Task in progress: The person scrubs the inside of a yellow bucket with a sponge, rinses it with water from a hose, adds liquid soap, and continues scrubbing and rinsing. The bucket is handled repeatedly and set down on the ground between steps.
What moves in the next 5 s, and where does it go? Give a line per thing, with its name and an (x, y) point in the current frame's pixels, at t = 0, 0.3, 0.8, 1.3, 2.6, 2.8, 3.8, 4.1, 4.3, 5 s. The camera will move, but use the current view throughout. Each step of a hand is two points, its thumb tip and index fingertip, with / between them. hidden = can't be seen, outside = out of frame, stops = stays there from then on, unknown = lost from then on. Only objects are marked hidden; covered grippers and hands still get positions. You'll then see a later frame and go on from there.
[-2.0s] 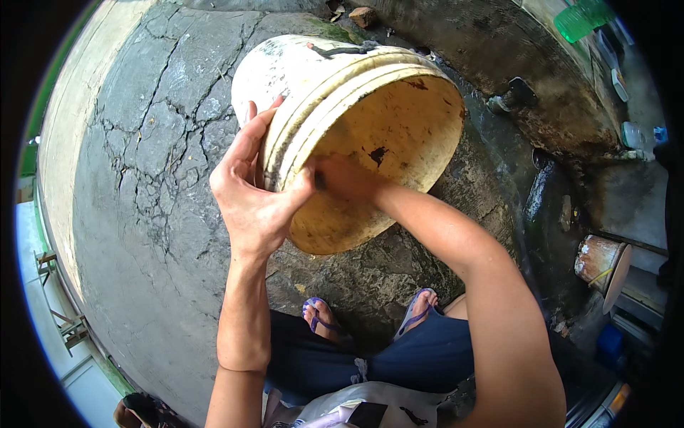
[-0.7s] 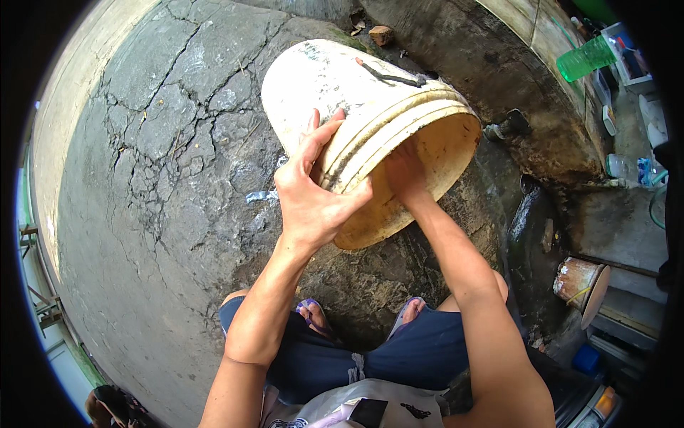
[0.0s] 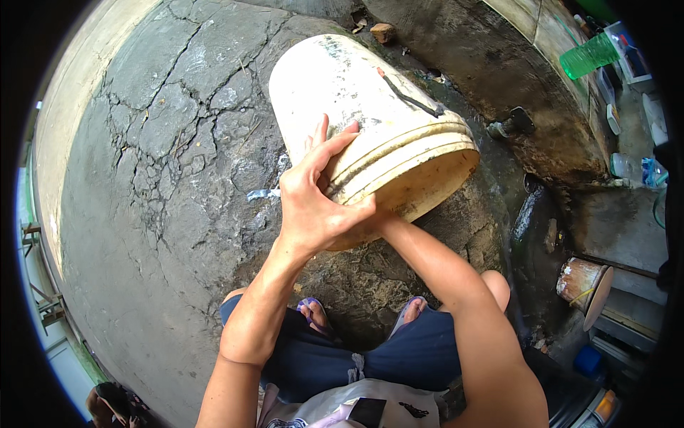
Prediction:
yellow plastic bucket: (371, 139) (366, 134) (364, 131) (363, 129) (361, 132) (370, 128) (378, 139) (377, 135) (366, 139) (355, 137)
small dark scrubbing sponge: hidden hidden hidden hidden hidden hidden hidden (310, 197) (338, 174) hidden
left hand: (364, 195)/(353, 137) (361, 206)/(347, 148) (357, 186)/(330, 133) (368, 215)/(345, 166) (355, 209)/(325, 160) (358, 200)/(331, 150) (356, 192)/(330, 143) (319, 162)/(300, 119) (301, 168)/(276, 126) (307, 190)/(285, 141)
right hand: (332, 191)/(329, 166) (361, 147)/(361, 129) (384, 214)/(373, 202) (343, 167)/(336, 152) (405, 174)/(399, 160) (333, 201)/(327, 189) (405, 190)/(400, 174) (311, 199)/(294, 183) (344, 178)/(335, 177) (333, 178)/(324, 175)

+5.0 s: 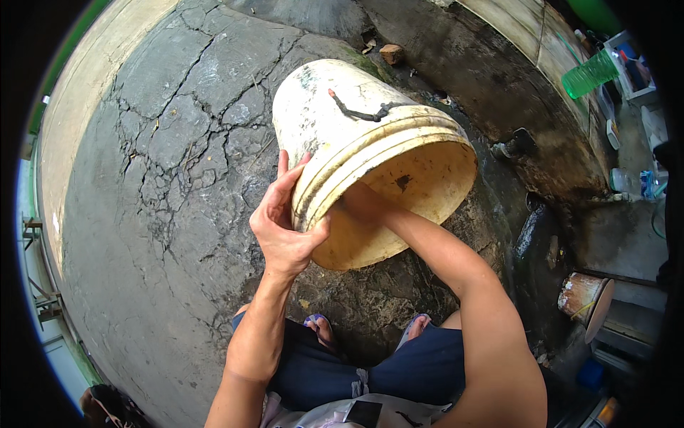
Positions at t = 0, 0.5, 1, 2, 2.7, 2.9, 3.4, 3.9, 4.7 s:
yellow plastic bucket: (372, 163) (380, 192) (397, 177) (393, 195) (398, 158) (384, 138) (371, 77) (447, 133) (560, 224)
small dark scrubbing sponge: hidden hidden hidden (373, 234) hidden hidden hidden hidden (546, 242)
left hand: (326, 212)/(306, 164) (420, 159)/(404, 128) (455, 161)/(434, 128) (460, 177)/(442, 160) (409, 93)/(386, 58) (302, 167)/(294, 126) (314, 191)/(305, 153) (401, 203)/(385, 159) unknown
right hand: (343, 198)/(335, 195) (293, 223)/(281, 217) (357, 149)/(350, 142) (377, 248)/(366, 231) (461, 190)/(437, 202) (470, 197)/(448, 183) (477, 160)/(451, 138) (499, 127)/(485, 131) (543, 240)/(542, 232)

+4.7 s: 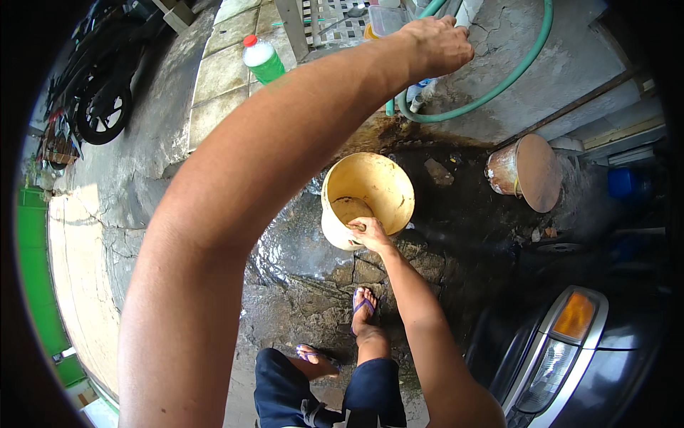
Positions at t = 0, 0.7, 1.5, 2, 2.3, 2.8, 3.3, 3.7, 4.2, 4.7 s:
yellow plastic bucket: (367, 199) (366, 194) (367, 197) (365, 197) (358, 218) (291, 251) (179, 285) (148, 283) (282, 237) (370, 199)
small dark scrubbing sponge: (359, 227) (384, 194) hidden hidden hidden hidden hidden hidden hidden hidden
left hand: (447, 54)/(458, 52) (338, 80)/(333, 82) (283, 372)/(283, 377) (293, 379)/(294, 384) (293, 379)/(295, 382) (284, 393)/(289, 397) (192, 370)/(181, 350) (139, 382)/(144, 348) (242, 355)/(251, 353) (280, 376)/(282, 376)
right hand: (350, 232)/(350, 223) (390, 185)/(390, 187) (382, 219)/(381, 218) (365, 247)/(365, 239) (345, 267)/(347, 259) (352, 223)/(353, 238) (290, 216)/(269, 230) (259, 209)/(235, 228) (245, 284)/(257, 284) (383, 248)/(387, 243)

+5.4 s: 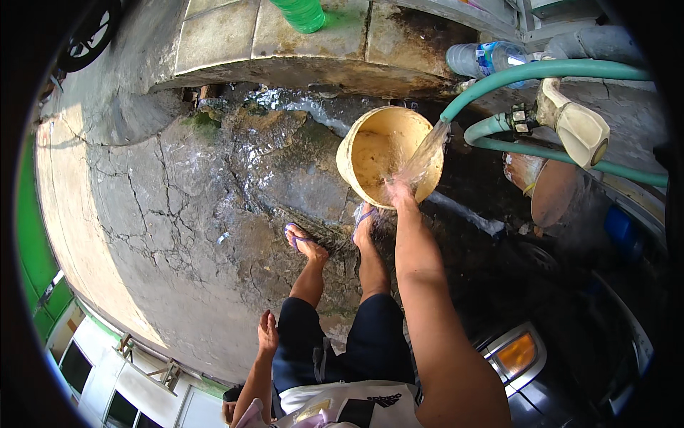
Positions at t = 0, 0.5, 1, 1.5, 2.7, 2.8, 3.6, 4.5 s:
yellow plastic bucket: (390, 157) (390, 157) (393, 154) (400, 177) stops
left hand: (270, 312)/(269, 310) (281, 307)/(279, 305) (285, 311)/(277, 306) (285, 311)/(277, 306) (282, 309)/(275, 304) (285, 308)/(278, 303) (298, 306)/(288, 302) (293, 302)/(282, 298)
right hand: (394, 174)/(396, 177) (373, 165)/(374, 166) (438, 187)/(437, 183) (406, 163)/(400, 173) (415, 200)/(414, 194) (415, 184)/(415, 179) (422, 151)/(414, 158) (411, 159)/(409, 158)

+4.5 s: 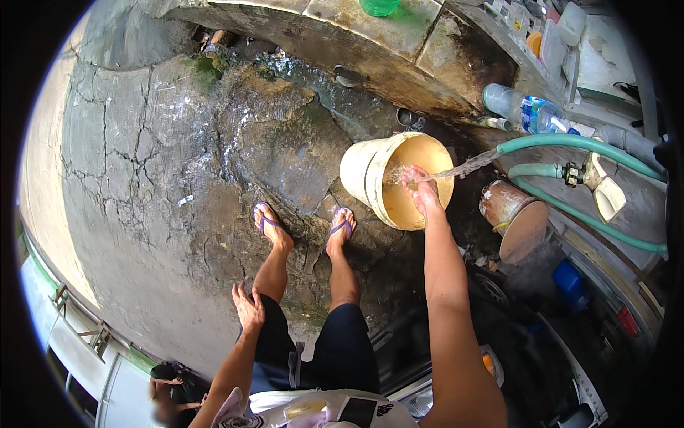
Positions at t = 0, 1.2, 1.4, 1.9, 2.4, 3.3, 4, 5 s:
yellow plastic bucket: (397, 180) (357, 170) (349, 168) (357, 209) (330, 208) (92, 206) (124, 220) (139, 236)
cream plastic tap handle: (609, 198) (599, 177) (597, 173) (607, 200) stops
left hand: (255, 289)/(242, 282) (598, 217)/(612, 187) (594, 213)/(596, 194) (253, 159)/(245, 166) (229, 204)/(242, 219) (110, 280)/(77, 218) (165, 365)/(102, 273) (185, 417)/(120, 345)
right hand: (413, 170)/(409, 168) (375, 201)/(381, 202) (365, 216)/(370, 218) (363, 242)/(369, 246) (430, 217)/(417, 219) unknown

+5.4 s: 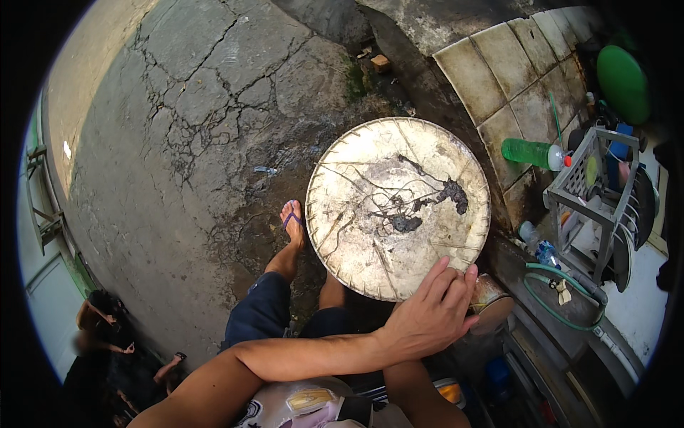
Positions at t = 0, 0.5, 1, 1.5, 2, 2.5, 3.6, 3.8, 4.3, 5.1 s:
yellow plastic bucket: (398, 210) (390, 186) (355, 177) (358, 174) (353, 174) (359, 174) (355, 176) (355, 176) (353, 176) (372, 171)
small dark scrubbing sponge: hidden hidden hidden (346, 194) (329, 198) hidden hidden hidden (323, 186) (356, 185)
green liquid soap bottle with red cap: (535, 154) (535, 154) (535, 154) (535, 154) (537, 153) (519, 213) (421, 243) (415, 235) (402, 225) (410, 216)
left hand: (471, 317)/(473, 266) (255, 209)/(244, 196) (283, 204)/(271, 191) (349, 191)/(342, 184) (340, 191)/(334, 198) (355, 204)/(355, 206) (358, 195)/(349, 210) (362, 182)/(351, 199) (333, 185)/(329, 184) (376, 189)/(372, 184)
right hand: (449, 255)/(437, 235) (370, 185)/(373, 190) (319, 214)/(323, 210) (373, 193)/(365, 188) (526, 149)/(541, 158) (524, 226)/(519, 206) (401, 249)/(415, 230) (401, 230)/(417, 218) (383, 229)/(392, 210) (396, 230)/(409, 203)

